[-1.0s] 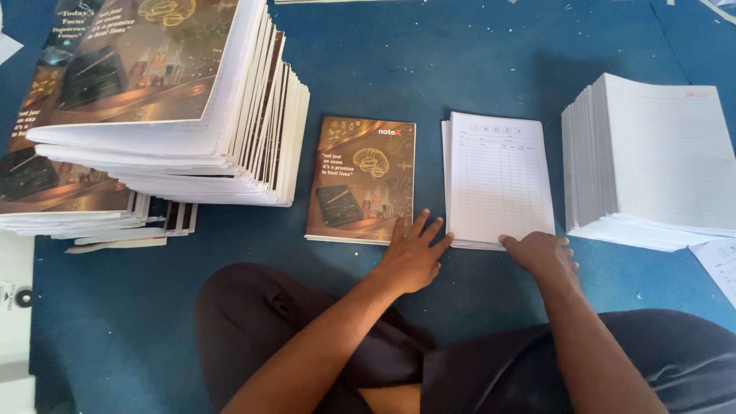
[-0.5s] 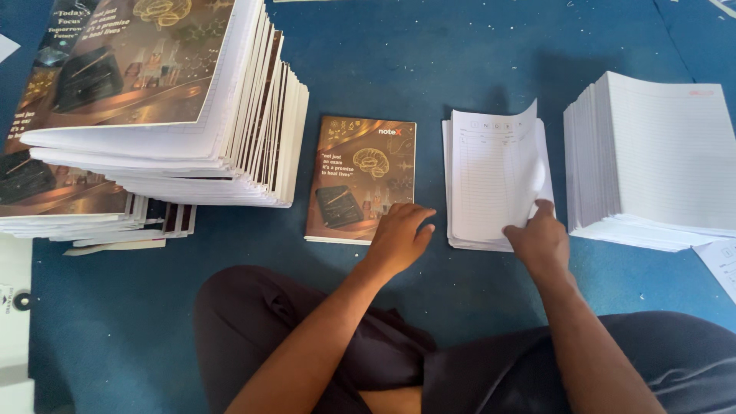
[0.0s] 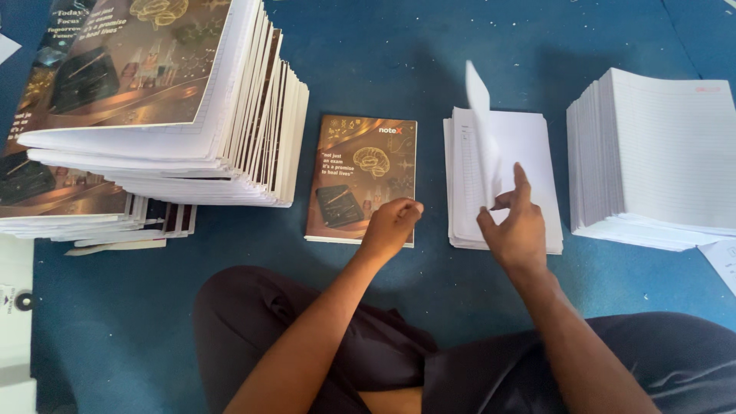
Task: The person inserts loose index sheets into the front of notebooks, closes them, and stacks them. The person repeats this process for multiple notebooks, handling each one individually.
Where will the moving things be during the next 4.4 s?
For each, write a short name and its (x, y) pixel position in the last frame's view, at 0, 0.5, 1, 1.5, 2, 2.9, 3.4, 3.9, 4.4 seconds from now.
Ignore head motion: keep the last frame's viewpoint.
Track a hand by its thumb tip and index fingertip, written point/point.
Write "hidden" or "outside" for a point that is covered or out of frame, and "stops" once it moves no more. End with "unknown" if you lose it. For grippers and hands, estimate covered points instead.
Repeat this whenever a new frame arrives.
folded white index sheet: (489, 173) (466, 175) (461, 176) (444, 182) (444, 186) (448, 184) stops
bundle of ruled notebook pages: (675, 148) (675, 148) (675, 148) (675, 148) (675, 148) (675, 148) (672, 147) (665, 149) (675, 116)
left hand: (421, 208)/(421, 208) (394, 182)/(397, 190) (384, 203)/(379, 188) (351, 205)/(345, 187) (357, 207)/(344, 191) (373, 198)/(377, 187) stops
right hand: (484, 215)/(523, 166) (428, 238)/(431, 196) (466, 209)/(470, 186) (473, 227)/(478, 209) (475, 224)/(478, 210) (671, 169)/(703, 158) (682, 201)/outside (702, 187)/(712, 209) (717, 155)/(715, 146)

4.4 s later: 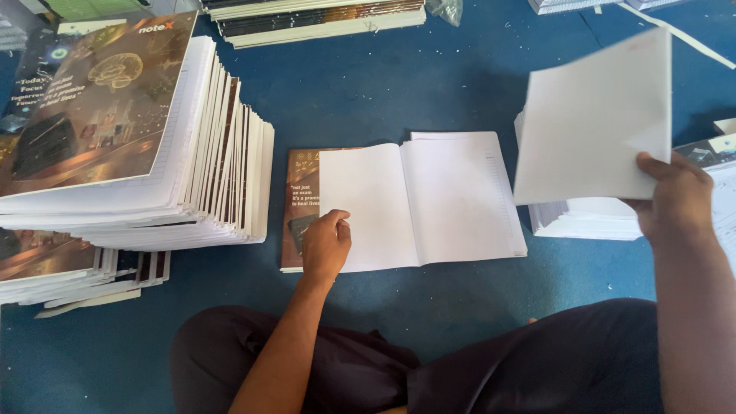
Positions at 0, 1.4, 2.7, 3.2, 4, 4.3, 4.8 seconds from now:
folded white index sheet: (411, 205) (394, 213) (394, 213) (395, 213) (392, 213) (392, 203) (406, 206)
bundle of ruled notebook pages: (593, 127) (425, 144) (454, 172) (465, 179) (456, 189) (458, 189) (463, 193)
left hand: (344, 223)/(346, 214) (446, 170)/(442, 160) (375, 191)/(377, 193) (357, 246)/(312, 230) (351, 216)/(353, 213) (365, 217)/(390, 220) (403, 239)/(414, 238)
right hand: (643, 156)/(642, 147) (449, 222)/(453, 191) (483, 189)/(492, 164) (494, 191)/(501, 172) (486, 198)/(494, 186) (485, 199)/(493, 184) (484, 203)/(492, 191)

